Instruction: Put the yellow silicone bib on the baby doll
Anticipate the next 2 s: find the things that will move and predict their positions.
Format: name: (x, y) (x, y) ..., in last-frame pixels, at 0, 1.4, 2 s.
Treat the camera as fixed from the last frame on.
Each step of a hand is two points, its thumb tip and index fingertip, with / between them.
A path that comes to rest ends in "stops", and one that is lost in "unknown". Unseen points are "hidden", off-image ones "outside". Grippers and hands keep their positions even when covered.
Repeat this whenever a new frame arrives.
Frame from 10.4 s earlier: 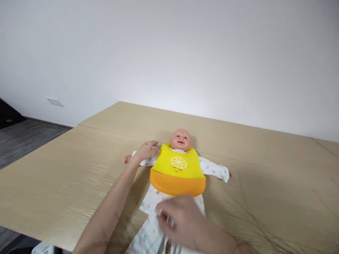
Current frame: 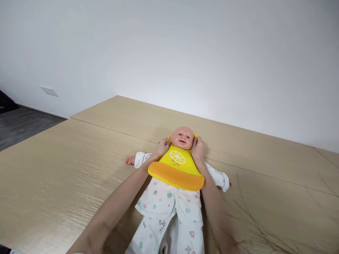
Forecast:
yellow silicone bib with orange pocket: (177, 164) (179, 153) (180, 158)
left hand: (171, 141)/(173, 144) (168, 136)/(168, 140) (162, 136)/(163, 137)
right hand: (195, 139)/(192, 140) (195, 134)/(192, 135) (203, 153)/(205, 148)

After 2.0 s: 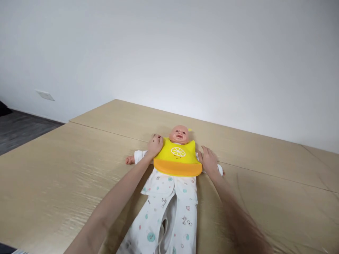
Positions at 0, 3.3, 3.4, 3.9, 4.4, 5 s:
left hand: (160, 137)/(161, 139) (152, 151)/(156, 149) (152, 151)/(156, 149) (152, 151)/(156, 150) (156, 138)/(157, 141) (166, 140)/(162, 142)

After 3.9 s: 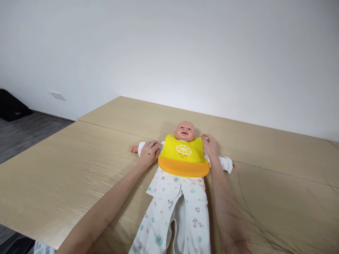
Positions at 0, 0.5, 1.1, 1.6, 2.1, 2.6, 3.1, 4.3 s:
left hand: (157, 148)/(161, 147) (162, 135)/(162, 138) (172, 136)/(167, 138) (171, 138)/(167, 133) unknown
right hand: (203, 137)/(201, 136) (197, 138)/(199, 141) (200, 139)/(198, 136) (199, 136)/(201, 135) (203, 138)/(202, 133) (206, 138)/(204, 133) (198, 136)/(203, 131) (200, 134)/(208, 128)

